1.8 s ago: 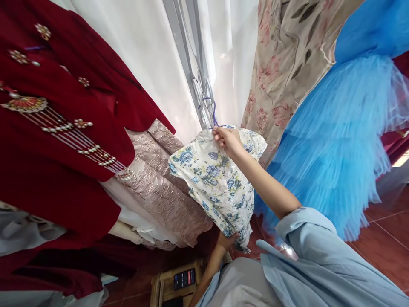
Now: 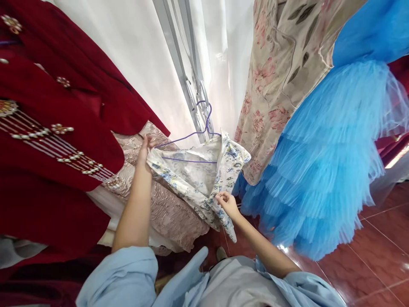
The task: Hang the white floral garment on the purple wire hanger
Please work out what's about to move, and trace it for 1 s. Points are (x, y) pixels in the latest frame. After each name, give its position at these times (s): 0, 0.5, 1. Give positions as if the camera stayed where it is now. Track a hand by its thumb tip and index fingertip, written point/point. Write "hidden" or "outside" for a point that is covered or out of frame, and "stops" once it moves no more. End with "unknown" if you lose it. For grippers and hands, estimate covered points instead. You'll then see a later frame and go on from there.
white floral garment: (208, 177) (227, 215) (235, 220)
right hand: (215, 196)/(216, 198) (211, 210)/(216, 212) (251, 201)/(258, 205)

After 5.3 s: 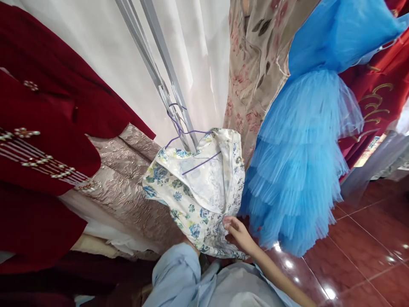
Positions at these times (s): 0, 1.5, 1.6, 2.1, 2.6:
white floral garment: (198, 194) (190, 187) (196, 186) (204, 179) (192, 176)
right hand: (225, 227)/(224, 224) (181, 151)/(181, 160) (181, 153)/(182, 162) (190, 160)/(191, 169) (205, 203)/(204, 209)

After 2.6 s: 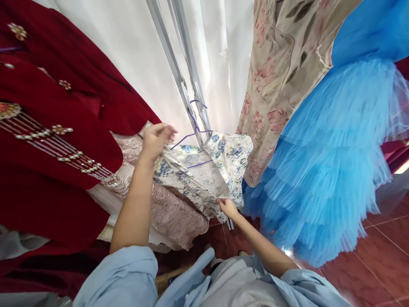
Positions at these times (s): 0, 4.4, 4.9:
white floral garment: (208, 173) (205, 180) (209, 181)
left hand: (171, 127)/(175, 134) (224, 217)/(222, 210) unknown
right hand: (219, 201)/(217, 207) (219, 210)/(220, 211) (207, 164)/(208, 171)

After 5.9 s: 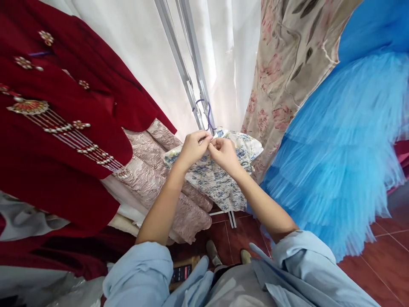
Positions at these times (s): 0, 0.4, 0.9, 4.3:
white floral garment: (216, 173) (221, 165) (211, 181) (263, 182)
left hand: (212, 137)/(214, 143) (207, 130)/(207, 133) unknown
right hand: (207, 142)/(212, 151) (221, 187)/(223, 192) (212, 193)/(214, 192) (353, 230)/(325, 218)

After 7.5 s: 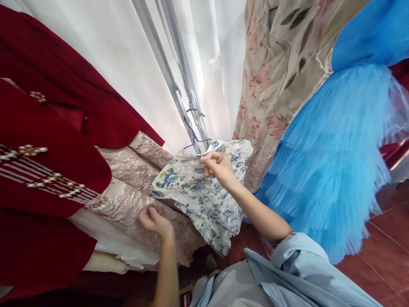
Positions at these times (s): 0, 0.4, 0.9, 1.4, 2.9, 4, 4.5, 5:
white floral garment: (204, 189) (222, 182) (205, 174) (211, 191) (195, 188) hidden hidden (208, 189)
left hand: (150, 198)/(155, 188) (213, 151)/(214, 158) (191, 143)/(191, 144) (168, 179)/(173, 189) (113, 166)/(133, 178) unknown
right hand: (200, 157)/(204, 163) (208, 159)/(214, 167) (216, 195)/(218, 199) (205, 222)/(204, 208) (233, 145)/(234, 146) (252, 277)/(238, 287) (251, 261)/(246, 265) (224, 216)/(223, 216)

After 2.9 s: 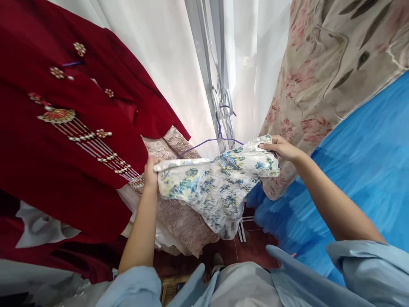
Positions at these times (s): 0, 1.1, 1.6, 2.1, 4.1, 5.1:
white floral garment: (216, 183) hidden hidden (226, 188) (230, 188) (244, 189)
right hand: (260, 147)/(260, 148) (270, 283)/(252, 289) (266, 269)/(259, 272) (239, 217)/(238, 217) (228, 142)/(228, 146) (233, 164)/(237, 170)

